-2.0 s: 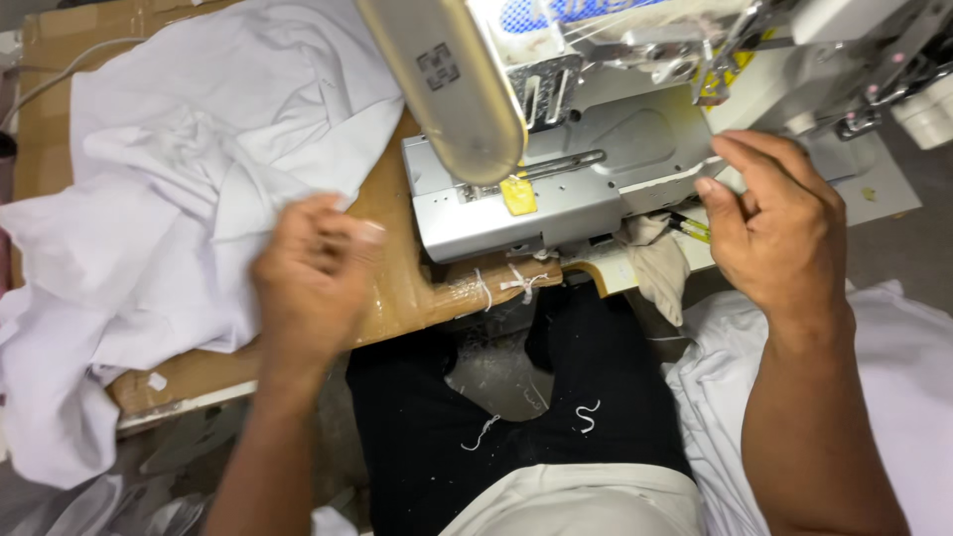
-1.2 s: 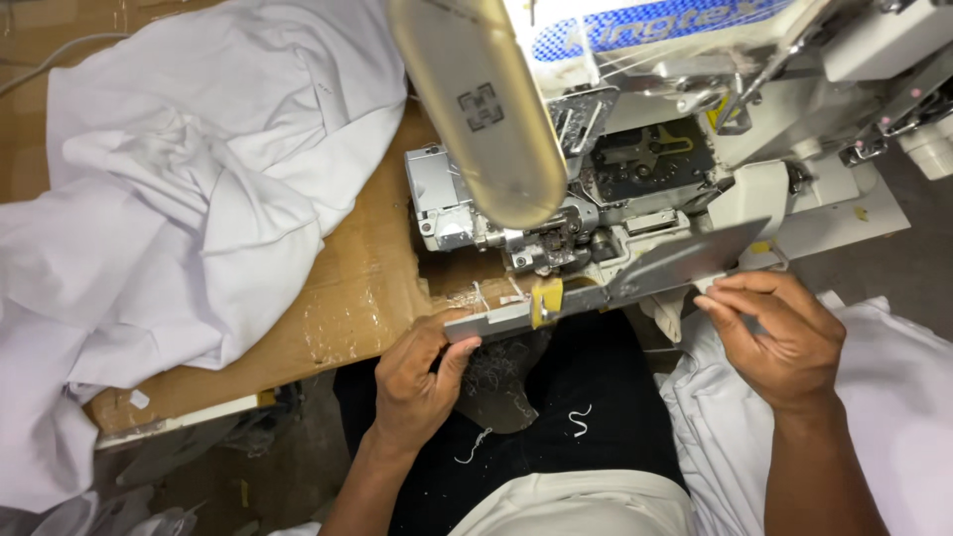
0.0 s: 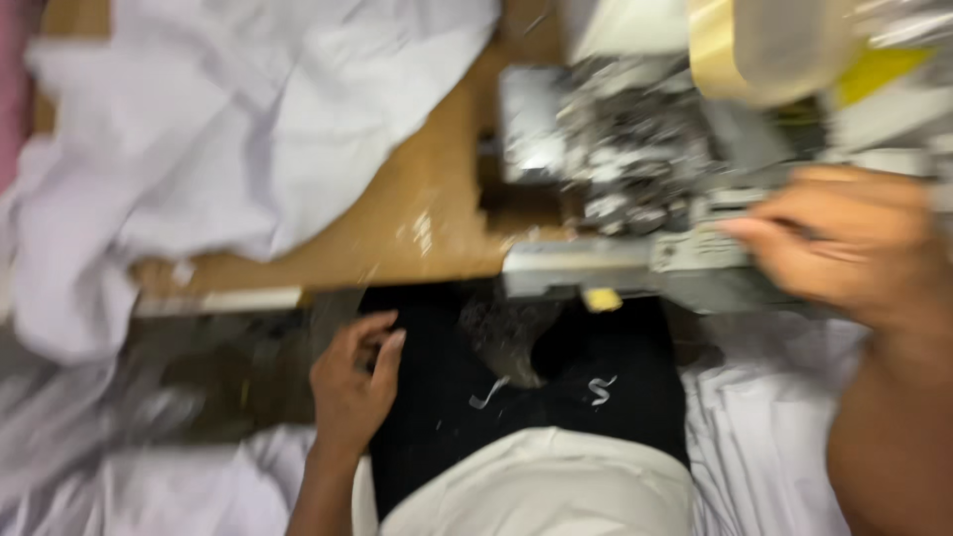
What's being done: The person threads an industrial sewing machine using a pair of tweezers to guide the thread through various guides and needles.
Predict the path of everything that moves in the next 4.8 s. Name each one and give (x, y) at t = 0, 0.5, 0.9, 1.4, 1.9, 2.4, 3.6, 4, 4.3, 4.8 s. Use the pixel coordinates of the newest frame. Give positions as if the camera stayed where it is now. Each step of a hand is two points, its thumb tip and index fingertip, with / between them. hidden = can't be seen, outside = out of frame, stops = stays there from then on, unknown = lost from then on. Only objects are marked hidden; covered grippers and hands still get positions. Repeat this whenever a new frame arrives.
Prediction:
metal tweezers: hidden hidden (386, 522) (383, 509) (369, 526) hidden outside (336, 486) (376, 465) (621, 308)
left hand: (395, 336)/(385, 317) outside/(360, 533) outside outside outside outside outside outside (340, 513)/(355, 467) (553, 240)/(526, 206)

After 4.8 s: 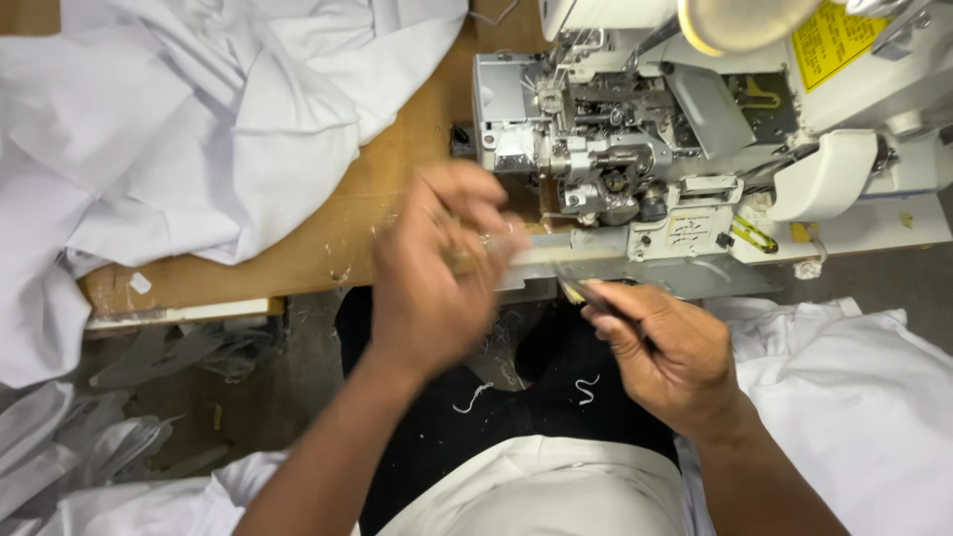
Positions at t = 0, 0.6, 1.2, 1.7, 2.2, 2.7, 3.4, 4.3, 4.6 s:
metal tweezers: (596, 301) (618, 225) (565, 217) (563, 126) (550, 174) (600, 160) (557, 119) (550, 116) (534, 212)
small hinged metal end cover: (500, 89) (471, 99) (445, 121) stops
left hand: (521, 232)/(493, 200) (452, 84)/(489, 87) (406, 149)/(394, 134) (400, 151)/(386, 135) (391, 150)/(380, 137) stops
right hand: (596, 323)/(590, 287) (617, 238)/(615, 193) (569, 219)/(580, 214) (565, 116)/(569, 124) (530, 181)/(553, 199) (565, 156)/(583, 149) (546, 110)/(582, 160) (535, 121)/(558, 133) (552, 238)/(548, 227)

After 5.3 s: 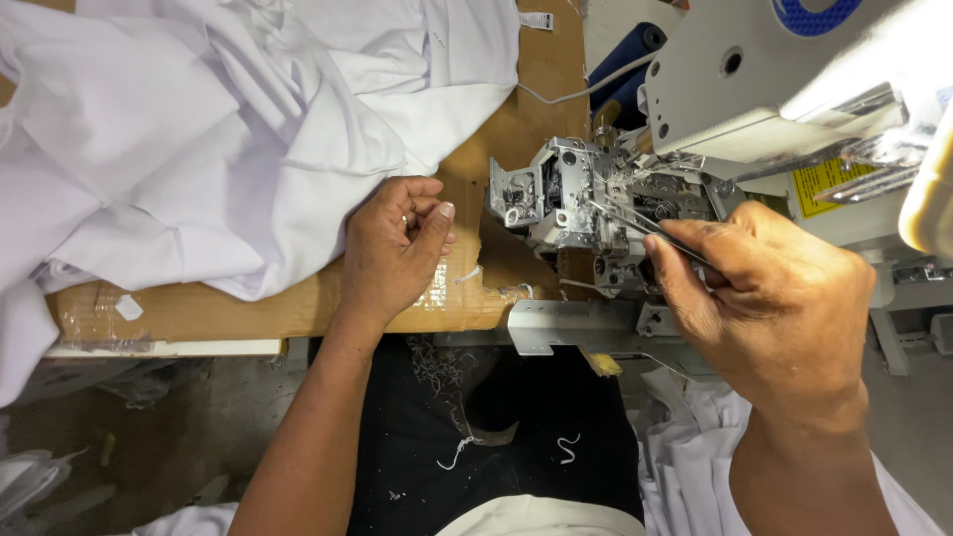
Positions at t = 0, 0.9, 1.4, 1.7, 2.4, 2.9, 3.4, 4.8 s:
metal tweezers: (655, 232) (628, 309) (633, 224) (662, 254) (658, 283) (651, 333) (650, 240) (621, 335)
left hand: (447, 208)/(437, 192) (448, 208)/(440, 191) (447, 208)/(440, 192) (449, 206)/(444, 193) (447, 201)/(441, 187) (457, 220)/(450, 202) (458, 240)/(446, 219) (501, 308)/(510, 298)
right hand: (647, 234)/(665, 237) (664, 348)/(659, 383) (639, 231)/(640, 231) (659, 256)/(658, 252) (688, 309)/(685, 307) (695, 356)/(686, 370) (647, 240)/(653, 233) (636, 338)/(633, 336)

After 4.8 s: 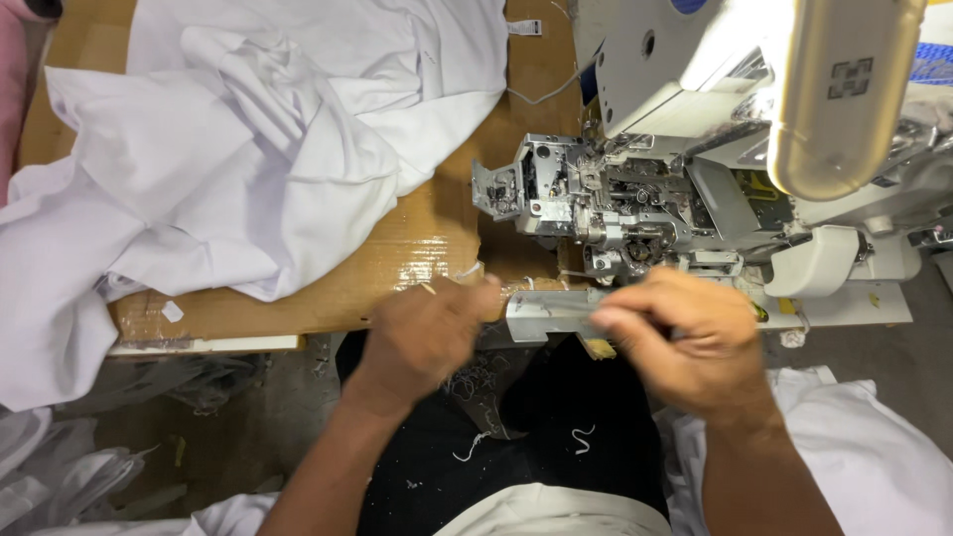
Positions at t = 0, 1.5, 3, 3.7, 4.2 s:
metal tweezers: (581, 313) (698, 219) (667, 223) (671, 219) (675, 215)
left hand: (479, 298)/(486, 288) (408, 253)/(394, 235) (423, 258)/(405, 236) (433, 260)/(411, 242) (432, 262)/(416, 244)
right hand: (594, 315)/(593, 314) (700, 224)/(704, 231) (664, 218)/(685, 264) (672, 208)/(666, 245) (666, 217)/(683, 267)

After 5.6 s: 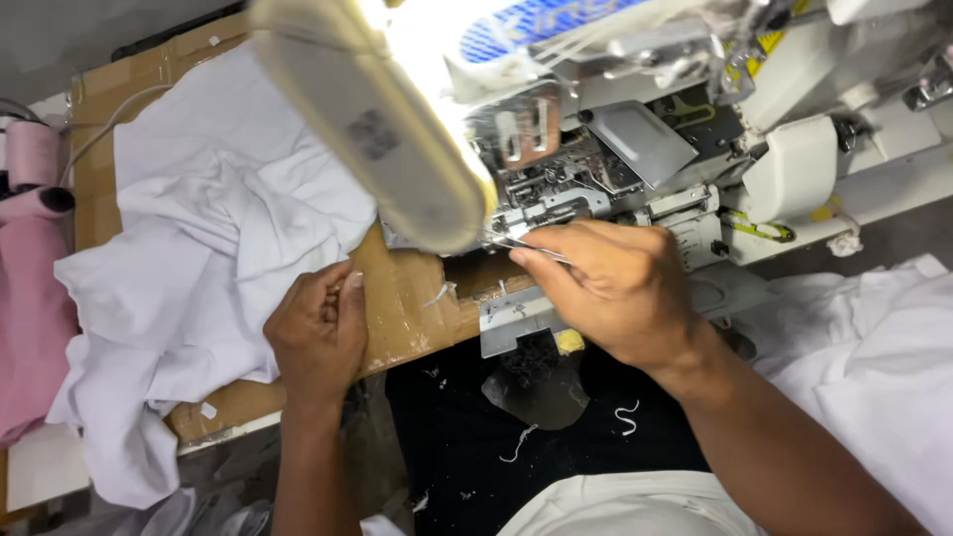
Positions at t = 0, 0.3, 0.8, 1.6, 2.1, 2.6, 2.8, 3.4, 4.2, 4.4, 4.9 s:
metal tweezers: (533, 249) (504, 260) (461, 296) (498, 297) (497, 316) (474, 250) (475, 233) (485, 231) (429, 224) (421, 202) (442, 217)
left hand: (354, 279)/(353, 269) (368, 288)/(360, 278) (403, 321)/(361, 283) (337, 311)/(323, 302) (328, 316)/(316, 302) (323, 318)/(313, 307) (327, 319)/(314, 307) stops
right hand: (521, 256)/(526, 247) (515, 276)/(522, 270) (476, 319)/(495, 314) (488, 289)/(482, 276) (468, 290)/(470, 285) (445, 239)/(463, 229) (447, 225)/(462, 217) (460, 226)/(463, 218) (414, 243)/(419, 223) (397, 222)/(436, 217) (424, 237)/(432, 211)

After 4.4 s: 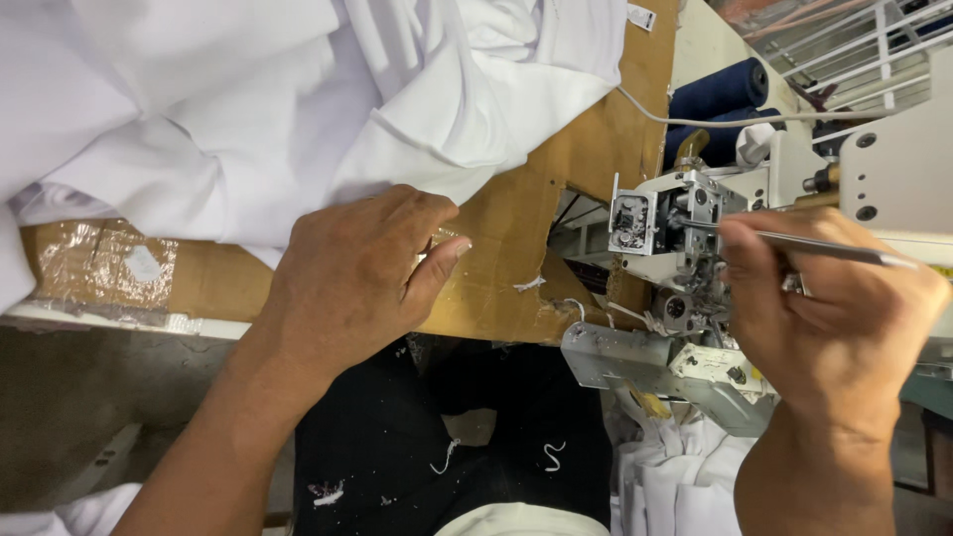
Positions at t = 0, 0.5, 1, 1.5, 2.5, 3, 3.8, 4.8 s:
metal tweezers: (789, 243) (751, 258) (843, 278) (776, 241) (766, 262) (844, 303) (845, 298) (812, 299)
left hand: (461, 244)/(445, 216) (455, 244)/(443, 221) (459, 246)/(441, 224) (452, 244)/(442, 219) (455, 246)/(446, 215) (456, 246)/(446, 215) (458, 244)/(450, 213) (514, 257)/(513, 222)
right hand: (732, 235)/(740, 252) (696, 254)/(714, 235) (802, 252)/(785, 251) (727, 233)/(718, 280) (698, 253)/(725, 250) (812, 282)/(785, 290) (772, 272)/(756, 294) (800, 284)/(793, 285)

